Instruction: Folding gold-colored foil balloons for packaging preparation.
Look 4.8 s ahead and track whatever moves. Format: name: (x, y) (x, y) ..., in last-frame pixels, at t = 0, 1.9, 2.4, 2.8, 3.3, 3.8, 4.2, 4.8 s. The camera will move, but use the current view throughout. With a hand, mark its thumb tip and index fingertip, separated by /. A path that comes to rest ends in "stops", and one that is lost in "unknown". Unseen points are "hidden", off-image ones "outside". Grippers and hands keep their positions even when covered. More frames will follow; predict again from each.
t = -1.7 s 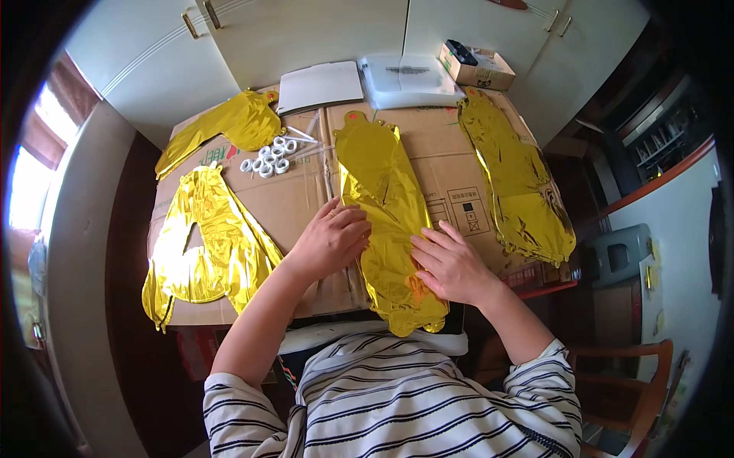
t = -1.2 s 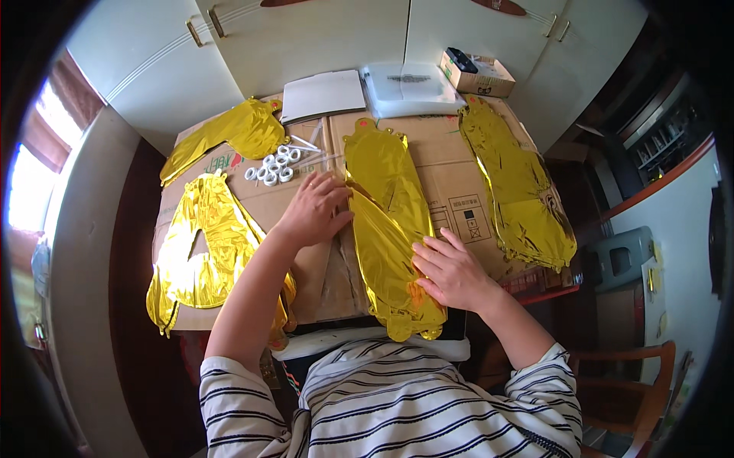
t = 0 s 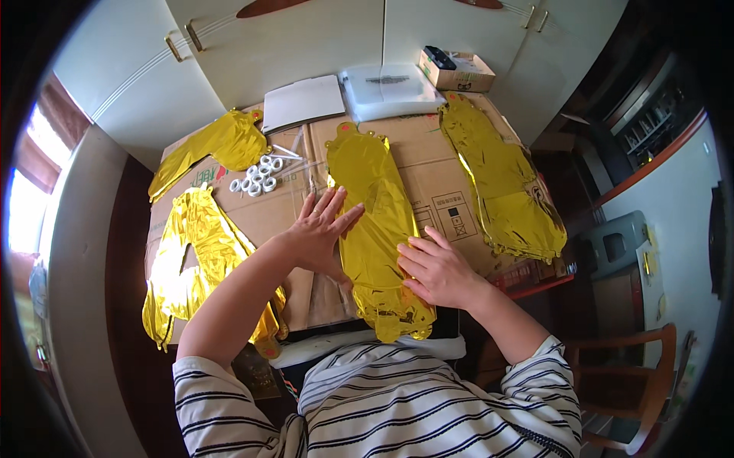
gold foil letter balloon: (376, 224) (377, 236) (382, 235) (381, 234) (383, 236) (387, 243) (392, 248) (390, 250)
left hand: (347, 283)/(357, 205) (391, 249)/(408, 216) (392, 251)/(409, 217) (393, 250)/(409, 217) (393, 250)/(411, 212) (352, 313)/(370, 289) (363, 314)/(376, 286) (366, 310)/(377, 285)
right hand: (408, 284)/(404, 261) (408, 287)/(404, 264) (423, 260)/(414, 243) (448, 300)/(434, 281) (432, 292)/(416, 267) (437, 300)/(424, 281) (441, 298)/(430, 286) (430, 300)/(428, 291)

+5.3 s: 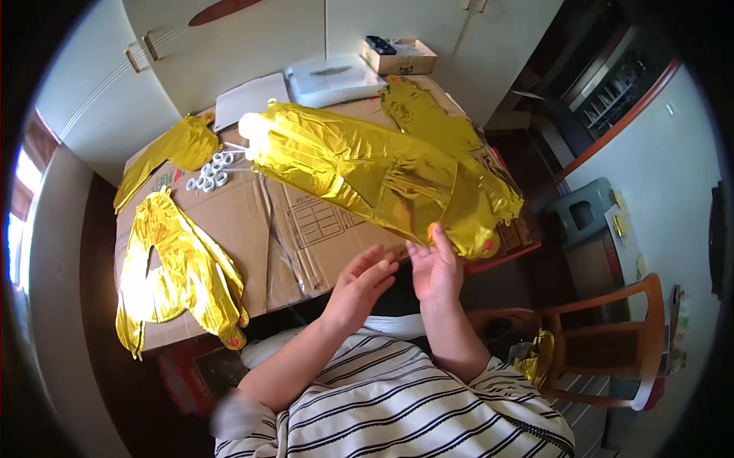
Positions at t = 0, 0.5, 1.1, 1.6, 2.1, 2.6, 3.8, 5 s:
gold foil letter balloon: (373, 174) (366, 221) (336, 251) (343, 247) (341, 234) (339, 232) (332, 214) (331, 209)
left hand: (378, 260)/(384, 248) (389, 264)/(396, 269) (341, 301)/(352, 299) (332, 289)/(336, 277) (317, 285)/(293, 247) (319, 285)/(294, 249) (317, 252)/(286, 221) (310, 236)/(297, 188)
right hand: (441, 225)/(438, 217) (407, 282)/(403, 275) (418, 255)/(406, 264) (389, 273)/(384, 278) (376, 272)/(370, 276) (383, 266)/(376, 271) (368, 231)/(369, 234) (366, 191)/(377, 197)

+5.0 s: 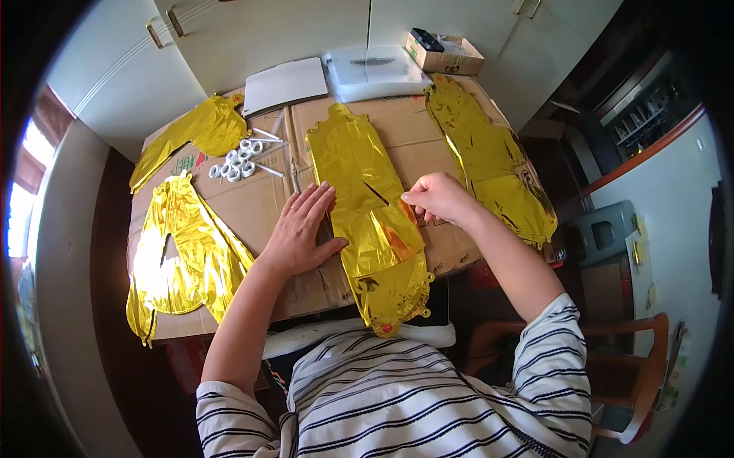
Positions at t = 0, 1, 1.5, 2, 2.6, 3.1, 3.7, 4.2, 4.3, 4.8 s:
left hand: (341, 240)/(332, 187) (338, 238)/(333, 184) (342, 238)/(333, 186) (345, 238)/(333, 189) (342, 238)/(334, 183) (342, 239)/(332, 183) (340, 257)/(334, 209) (342, 261)/(335, 204) stops
right hand: (404, 198)/(414, 204) (402, 226)/(401, 194) (405, 224)/(404, 196) (364, 276)/(350, 250) (364, 283)/(348, 261) (364, 286)/(348, 263) (424, 250)/(426, 233) (412, 239)/(416, 214) stops

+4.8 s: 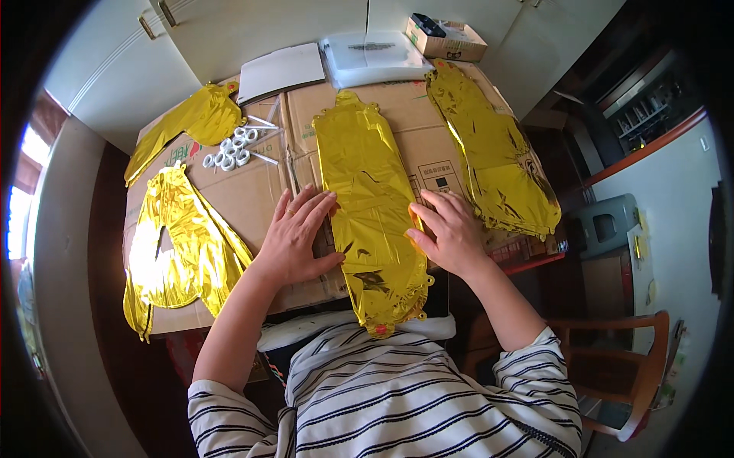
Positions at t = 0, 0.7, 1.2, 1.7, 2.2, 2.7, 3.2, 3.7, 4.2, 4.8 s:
left hand: (336, 255)/(332, 194) (337, 257)/(332, 203) (333, 251)/(331, 192) (329, 223)/(321, 164) (321, 173)/(295, 120) (330, 186)/(331, 161) (331, 169)/(323, 134) (331, 204)/(330, 184) (318, 156)/(319, 137) (368, 206)/(356, 162)
right hand: (412, 232)/(417, 206) (388, 250)/(388, 221) (357, 280)/(347, 255) (361, 283)/(347, 259) (361, 285)/(346, 259) (362, 286)/(347, 261) (359, 286)/(345, 262) (359, 288)/(345, 262) (360, 289)/(346, 263) (362, 282)/(351, 258)

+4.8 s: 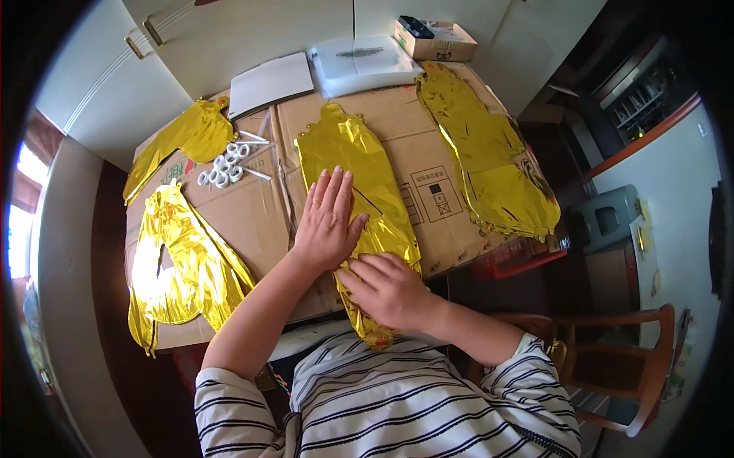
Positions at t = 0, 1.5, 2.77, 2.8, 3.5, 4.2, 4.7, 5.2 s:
left hand: (361, 216)/(346, 173) (325, 211)/(315, 158) unknown
right hand: (358, 294)/(345, 271) (387, 212)/(381, 182) (407, 223)/(419, 224) (406, 217)/(417, 220) (395, 208)/(406, 213) (398, 218)/(412, 223) (401, 213)/(411, 220) (411, 231)/(418, 238)

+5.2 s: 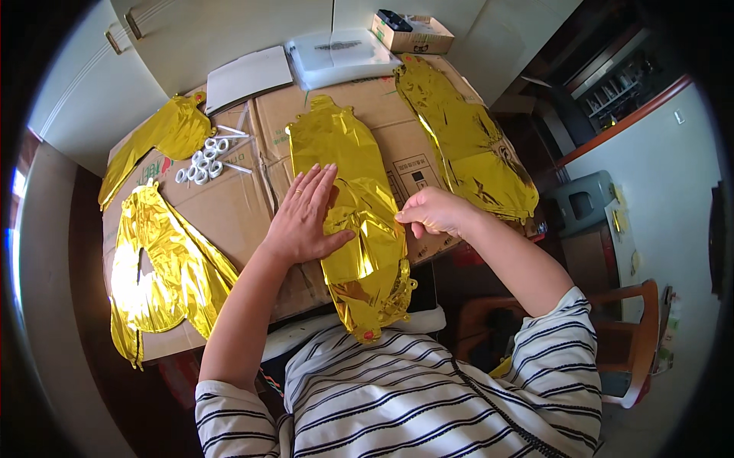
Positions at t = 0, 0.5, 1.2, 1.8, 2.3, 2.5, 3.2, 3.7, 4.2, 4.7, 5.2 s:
right hand: (395, 219)/(402, 226) (406, 234)/(414, 237) unknown

